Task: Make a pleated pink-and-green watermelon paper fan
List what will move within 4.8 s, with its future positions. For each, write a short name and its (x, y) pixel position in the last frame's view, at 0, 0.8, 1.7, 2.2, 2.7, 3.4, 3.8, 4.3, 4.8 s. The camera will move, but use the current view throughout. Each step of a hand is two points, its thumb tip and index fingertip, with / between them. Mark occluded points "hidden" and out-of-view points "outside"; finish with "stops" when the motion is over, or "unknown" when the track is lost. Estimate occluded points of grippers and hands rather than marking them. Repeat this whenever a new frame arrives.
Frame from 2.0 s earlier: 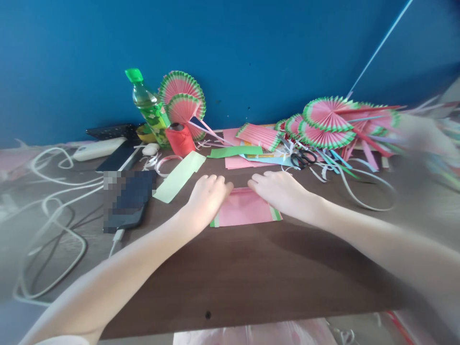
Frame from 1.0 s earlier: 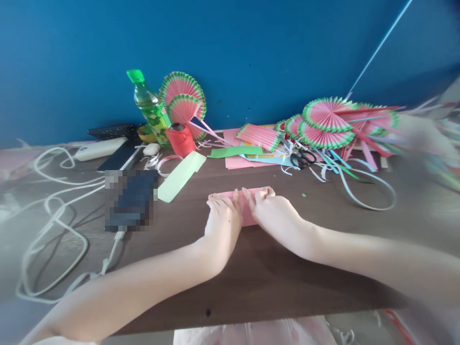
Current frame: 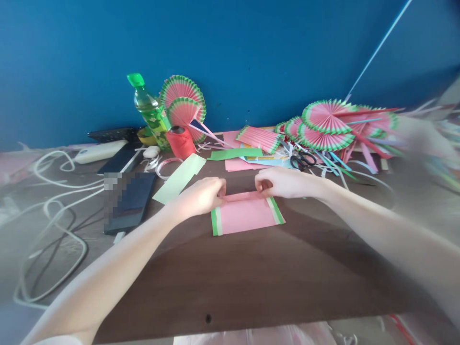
pink paper sheet with green edges: (247, 212) (244, 159) (245, 188) stops
left hand: (223, 200)/(220, 198) (217, 171)/(221, 169) (232, 198)/(233, 200) (229, 192)/(232, 193) (229, 189)/(229, 190) (229, 190)/(227, 189) (228, 191)/(233, 188) (227, 191)/(241, 194) (221, 190)/(239, 195)
right hand: (261, 194)/(263, 193) (269, 161)/(266, 165) (265, 195)/(250, 196) (265, 188)/(261, 192) (261, 190)/(259, 190) (263, 191)/(259, 191) (264, 191)/(259, 190) (266, 190)/(248, 196) (267, 192)/(253, 197)

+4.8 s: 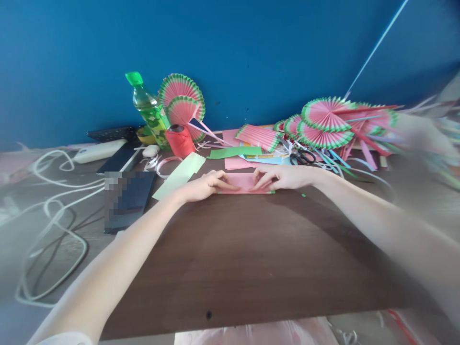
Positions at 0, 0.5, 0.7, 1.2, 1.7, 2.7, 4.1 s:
pink paper sheet with green edges: (243, 183) (244, 184) (244, 183) (243, 177) (247, 197) stops
left hand: (221, 188)/(239, 193) (225, 191)/(231, 190) (224, 194)/(224, 189) (220, 175)/(219, 180) (220, 189)/(221, 186) (223, 186)/(221, 188) (216, 205)/(222, 207)
right hand: (266, 190)/(252, 195) (267, 191)/(267, 191) (266, 197)/(267, 191) (271, 176)/(266, 178) (263, 181)/(264, 184) (261, 183)/(263, 187) (272, 196)/(262, 198)

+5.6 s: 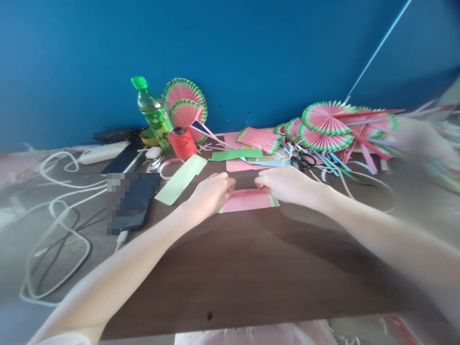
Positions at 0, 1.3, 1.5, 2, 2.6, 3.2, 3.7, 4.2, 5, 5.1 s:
pink paper sheet with green edges: (247, 200) (246, 170) (246, 184) (245, 187) stops
left hand: (228, 193)/(230, 195) (234, 176)/(232, 177) (234, 187)/(231, 187) (229, 186)/(233, 188) (226, 191)/(230, 190) (226, 191)/(230, 190) (226, 191)/(238, 191) (227, 196)/(234, 191) (221, 186)/(226, 184) (222, 186)/(226, 184)
right hand: (267, 187)/(263, 192) (264, 169)/(258, 172) (263, 180)/(260, 184) (262, 184)/(257, 187) (262, 185)/(259, 186) (261, 187)/(258, 186) (265, 185)/(247, 190) (262, 189)/(250, 191) (262, 181)/(256, 184) (262, 181)/(256, 184)

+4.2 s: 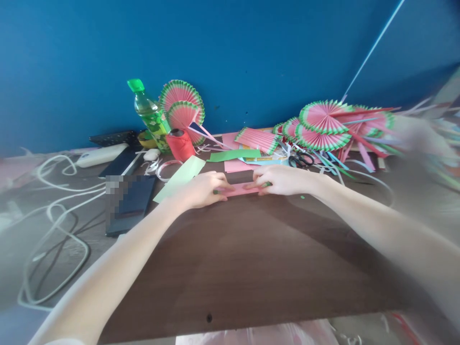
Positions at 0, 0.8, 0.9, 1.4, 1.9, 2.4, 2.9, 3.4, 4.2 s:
left hand: (226, 197)/(232, 192) (220, 188)/(225, 185) (220, 187)/(225, 185) (220, 188)/(223, 187) (217, 189)/(220, 191) (220, 192)/(222, 197) (212, 208)/(220, 207) (220, 195)/(223, 197) (227, 200)/(225, 196)
right hand: (260, 189)/(248, 192) (260, 181)/(254, 185) (260, 181)/(255, 185) (261, 182)/(259, 187) (262, 183)/(260, 189) (266, 186)/(258, 191) (272, 196)/(265, 201) (267, 190)/(265, 196) (258, 189)/(256, 188)

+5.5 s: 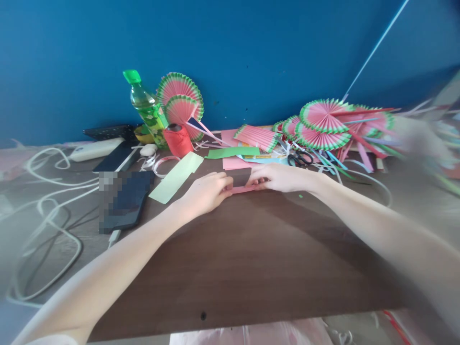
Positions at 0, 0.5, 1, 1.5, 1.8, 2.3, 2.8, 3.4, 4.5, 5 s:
pink paper sheet with green edges: (243, 189) (243, 188) (241, 187) (240, 187) (240, 187) (240, 186) (239, 184) (235, 181) (232, 173) (235, 175)
left hand: (231, 192)/(229, 193) (228, 192)/(230, 192) (225, 186)/(225, 189) (223, 186)/(225, 189) (223, 187)/(236, 186) (230, 193)/(238, 190) (223, 195)/(233, 193) (230, 186)/(227, 193) (159, 165)/(171, 163) (158, 165)/(166, 165)
right hand: (255, 187)/(248, 191) (256, 185)/(251, 187) (258, 182)/(256, 186) (258, 183)/(256, 184) (257, 182)/(245, 185) (258, 190)/(249, 190) (256, 196)/(243, 186) (246, 188)/(242, 191) (242, 176)/(239, 178) (242, 176)/(239, 178)

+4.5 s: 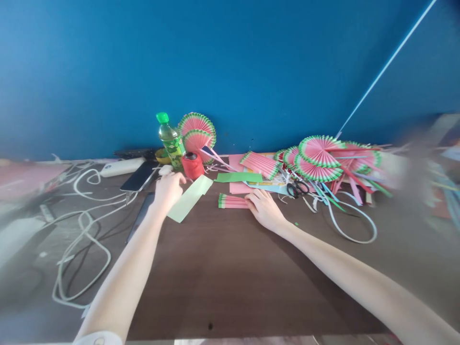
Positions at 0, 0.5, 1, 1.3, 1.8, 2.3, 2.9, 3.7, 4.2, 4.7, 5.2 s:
pink paper sheet with green edges: (241, 202) (243, 204) (255, 207) stops
white tape roll: (178, 182) (182, 182) (217, 184) (229, 195) (229, 191) (229, 194) stops
left hand: (179, 188)/(187, 186) (178, 188)/(183, 188) (220, 195)/(218, 191) (230, 206)/(230, 201) (234, 202)/(239, 190) (238, 205)/(240, 188) (233, 201)/(239, 194) (235, 197)/(239, 197) (235, 194)/(237, 195) (231, 197)/(234, 202) (232, 199)/(229, 208)
right hand: (248, 202)/(245, 203) (248, 202)/(245, 202) (251, 190)/(245, 185) (238, 195)/(232, 182) (240, 192)/(232, 181) (239, 194)/(226, 188) (239, 192)/(234, 190) (235, 196)/(230, 197) (237, 197)/(225, 194) (235, 199)/(231, 199) (236, 199)/(236, 202)

